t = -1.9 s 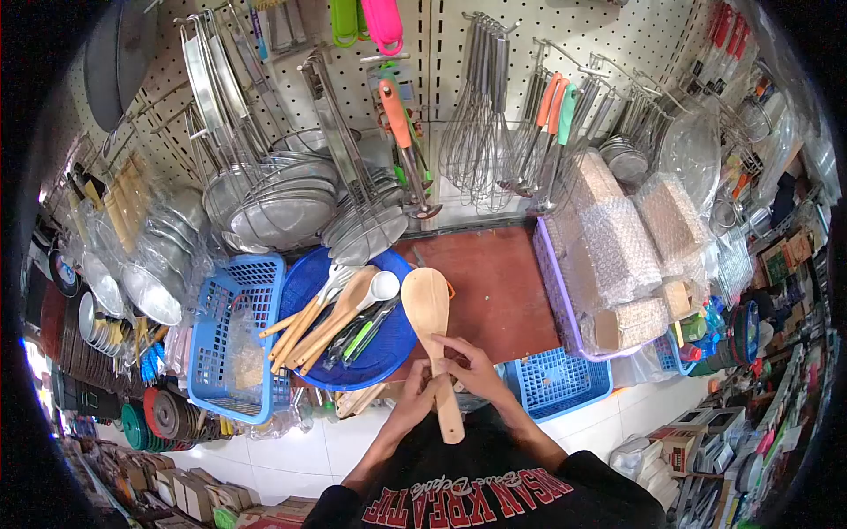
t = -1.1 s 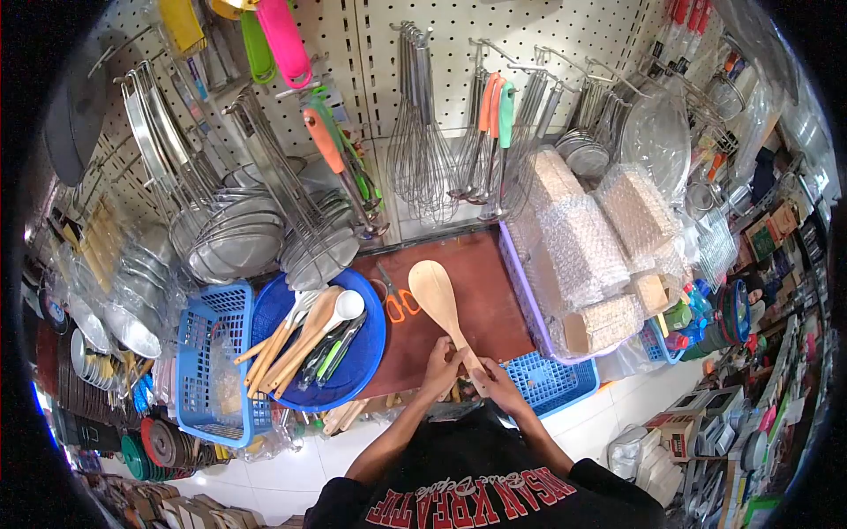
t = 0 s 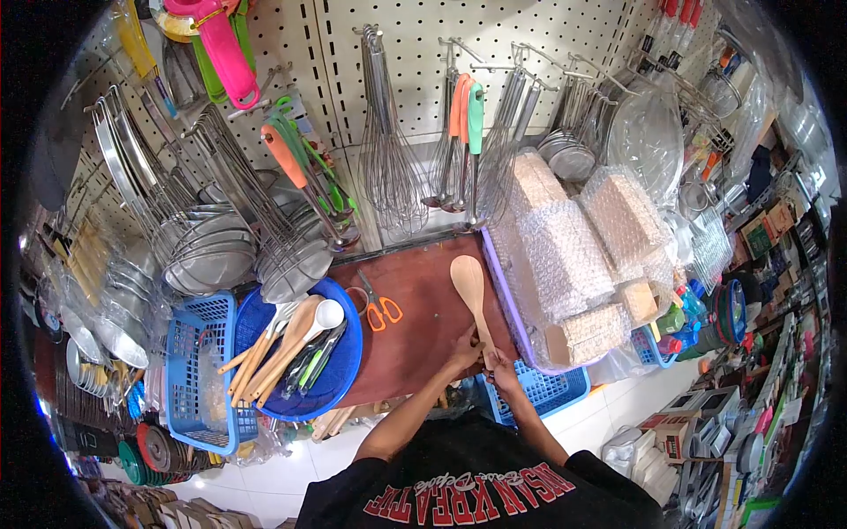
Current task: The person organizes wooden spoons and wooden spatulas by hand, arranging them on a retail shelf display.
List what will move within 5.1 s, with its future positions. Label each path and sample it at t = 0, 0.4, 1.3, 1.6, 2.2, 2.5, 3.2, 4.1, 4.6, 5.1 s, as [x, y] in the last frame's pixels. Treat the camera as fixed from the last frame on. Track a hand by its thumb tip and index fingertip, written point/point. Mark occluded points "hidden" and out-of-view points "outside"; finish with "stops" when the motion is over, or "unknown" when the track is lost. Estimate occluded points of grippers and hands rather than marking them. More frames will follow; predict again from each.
large wooden spoon: [286, 345] [286, 345] [286, 345] [286, 345] [286, 345] [286, 345] [286, 345] [286, 349] [273, 352] [272, 361]
left hand: [484, 344]/[478, 323] [486, 342]/[480, 322] [483, 352]/[486, 339] [477, 362]/[481, 348] [344, 378]/[347, 366] [315, 373]/[314, 365] [277, 369]/[277, 359] [278, 361]/[275, 353] [256, 367]/[264, 356] [256, 378]/[263, 361]
right hand: [490, 352]/[483, 348] [492, 347]/[487, 347] [488, 357]/[495, 342] [488, 355]/[498, 340] [483, 360]/[494, 340] [438, 365]/[438, 351] [318, 381]/[315, 359] [303, 386]/[285, 357] stops

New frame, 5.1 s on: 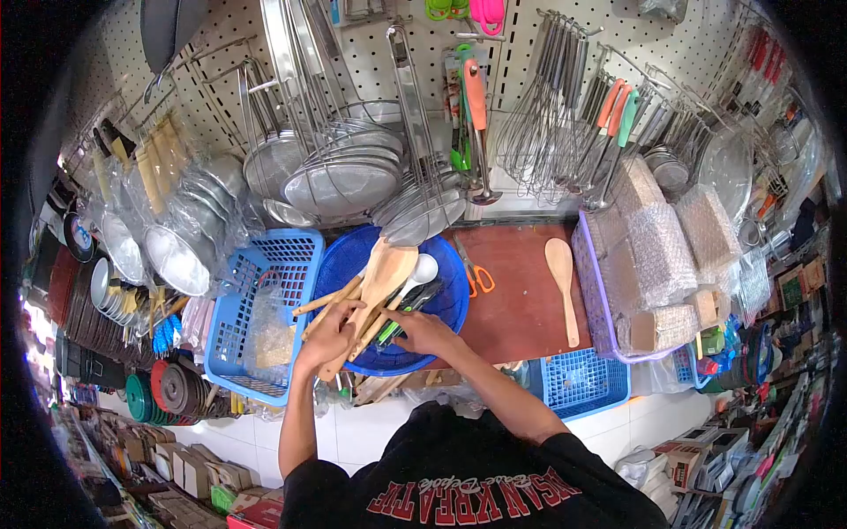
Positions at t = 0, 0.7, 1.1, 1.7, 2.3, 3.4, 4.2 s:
large wooden spoon: [364, 308] [393, 325] [403, 317] [424, 315] [431, 321] [450, 318] [546, 317]
left hand: [348, 323]/[361, 305] [381, 346]/[394, 326] [394, 340]/[398, 315] [404, 326]/[395, 305] [389, 320]/[387, 306] [442, 344]/[431, 317] [540, 360]/[538, 356]
right hand: [397, 339]/[386, 307] [399, 341]/[389, 318] [409, 311]/[405, 307] [429, 307]/[424, 292] [436, 314]/[431, 300] [456, 323]/[457, 297] [551, 345]/[547, 329]

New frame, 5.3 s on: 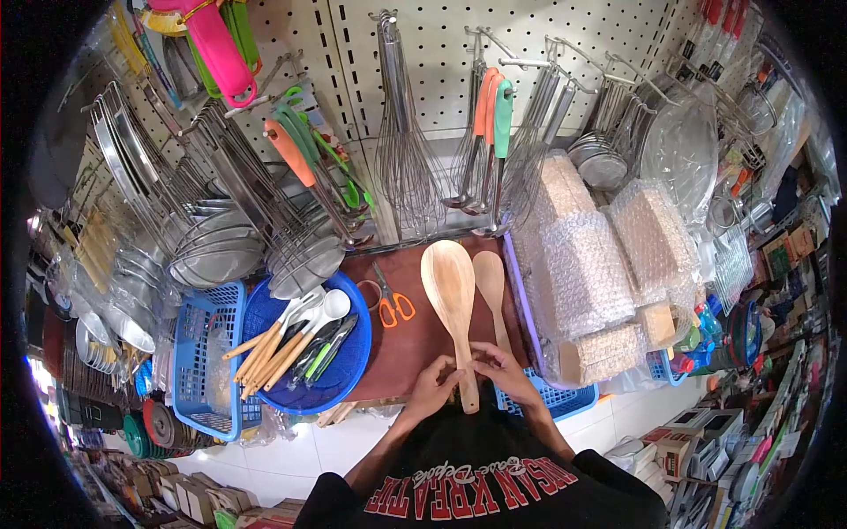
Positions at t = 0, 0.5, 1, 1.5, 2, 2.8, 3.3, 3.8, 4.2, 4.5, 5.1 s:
left hand: [461, 372]/[460, 368] [458, 364]/[458, 361] [466, 353]/[465, 344] [465, 366]/[458, 343] [467, 374]/[448, 340] [468, 374]/[449, 348] [471, 372]/[450, 340] [472, 372]/[451, 342] [476, 376]/[452, 340] stops
right hand: [474, 364]/[467, 345] [467, 376]/[463, 363] [470, 361]/[470, 350] [467, 357]/[466, 346] [471, 358]/[475, 343] [501, 363]/[503, 343] stops

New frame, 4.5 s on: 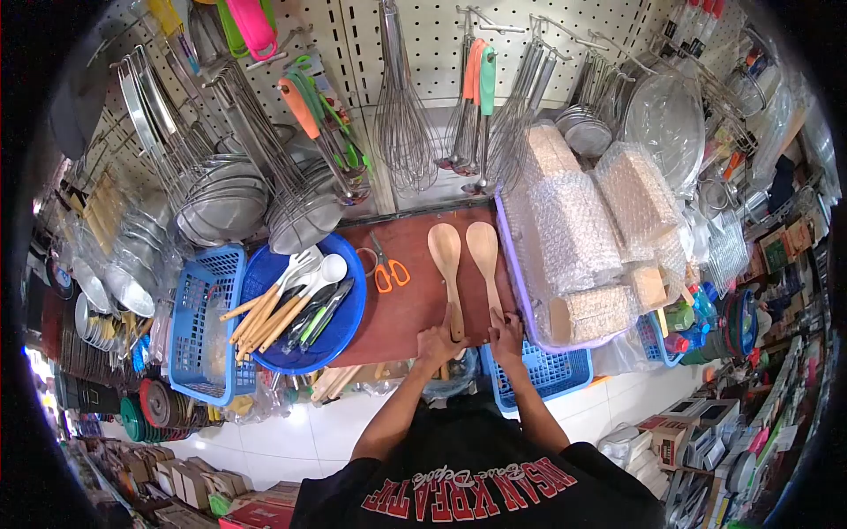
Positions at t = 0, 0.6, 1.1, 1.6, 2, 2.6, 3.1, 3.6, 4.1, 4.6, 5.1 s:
white slotted spatula with wooden handle: hidden hidden hidden hidden hidden hidden hidden [281, 307] [280, 305] [294, 304] [335, 316]
left hand: [468, 341]/[446, 304] [465, 343]/[445, 305] [442, 354]/[422, 320] [383, 375]/[391, 356] [343, 355]/[338, 334] [338, 351]/[337, 333] [257, 323]/[255, 311] [265, 325]/[259, 312] [266, 319]/[262, 313] [281, 330]/[286, 321] [328, 355]/[331, 341]
right hand: [491, 329]/[494, 309] [492, 330]/[495, 309] [491, 331]/[493, 308] [489, 332]/[498, 307] [488, 333]/[501, 310] [467, 329]/[476, 311] [310, 320]/[302, 313] [286, 326]/[288, 308] [282, 320]/[289, 308] [290, 321]/[286, 302] [332, 317]/[331, 305]

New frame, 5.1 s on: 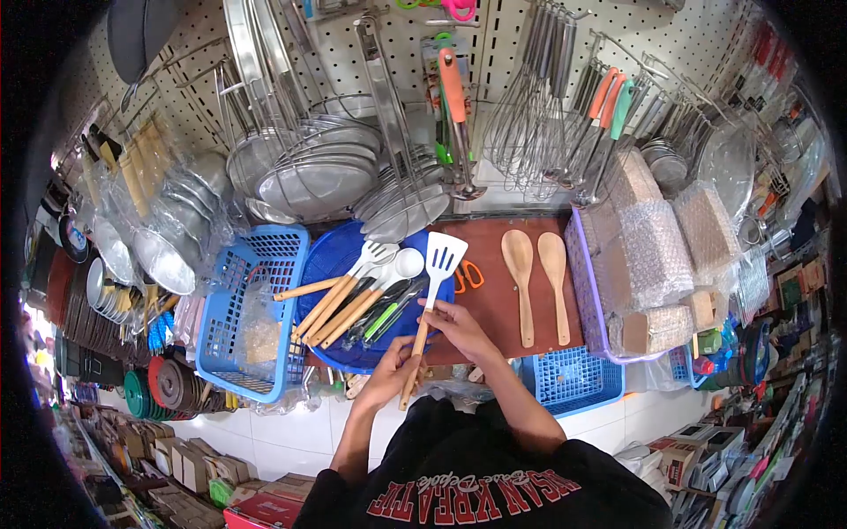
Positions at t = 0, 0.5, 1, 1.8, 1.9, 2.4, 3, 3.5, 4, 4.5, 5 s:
white slotted spatula with wooden handle: [427, 315] [491, 322] [526, 318] [523, 310] [524, 310] [527, 306] [511, 308] [498, 301] [495, 292] [494, 289] [491, 286]
left hand: [420, 356]/[420, 341] [487, 387]/[485, 379] [528, 386]/[529, 376] [534, 381]/[536, 368] [536, 381]/[536, 367] [540, 374]/[537, 360] [516, 358]/[513, 352] [507, 344]/[499, 341] [500, 333]/[494, 325] [504, 341]/[497, 317] [499, 341]/[489, 312]
right hand: [425, 316]/[418, 303] [494, 324]/[494, 305] [526, 355]/[524, 331] [531, 360]/[526, 330] [532, 359]/[527, 329] [534, 352]/[530, 324] [510, 345]/[512, 324] [497, 332]/[504, 313] [494, 320]/[500, 304] [497, 316]/[498, 301] [495, 312]/[499, 291]

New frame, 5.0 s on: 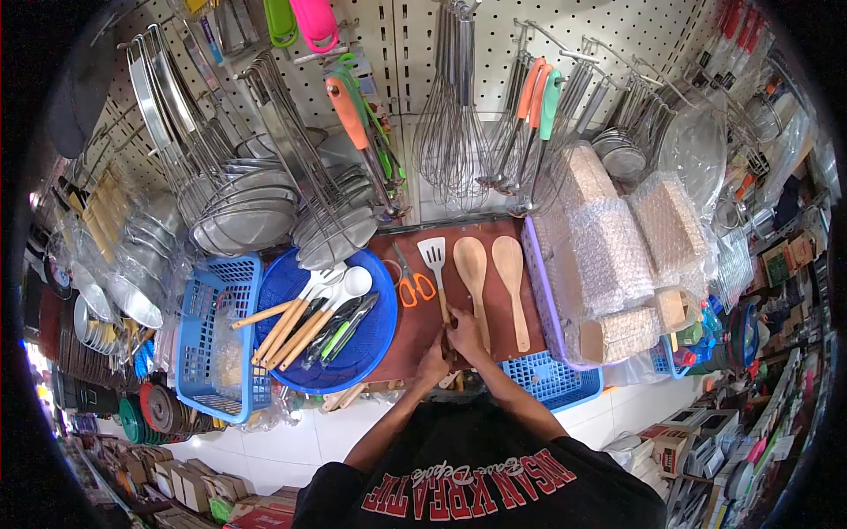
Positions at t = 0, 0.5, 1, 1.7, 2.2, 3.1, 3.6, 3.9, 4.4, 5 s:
bunch of white utensils with wooden handles: [298, 313] [298, 313] [298, 313] [298, 313] [298, 313] [298, 313] [298, 313] [298, 313] [311, 314] [317, 322]
left hand: [453, 352]/[441, 324] [452, 349]/[441, 324] [451, 349]/[442, 321] [450, 349]/[440, 324] [435, 341]/[437, 333] [358, 359]/[356, 359] [319, 353]/[310, 335] [290, 335]/[268, 312] [315, 356]/[287, 322] [306, 334]/[301, 309]
right hand: [448, 324]/[450, 302] [448, 325]/[449, 304] [447, 325]/[449, 305] [449, 325]/[452, 307] [450, 321]/[444, 323] [352, 342]/[348, 340] [333, 343]/[332, 337] [336, 348]/[335, 343] [334, 346]/[331, 323] [315, 321]/[310, 306]

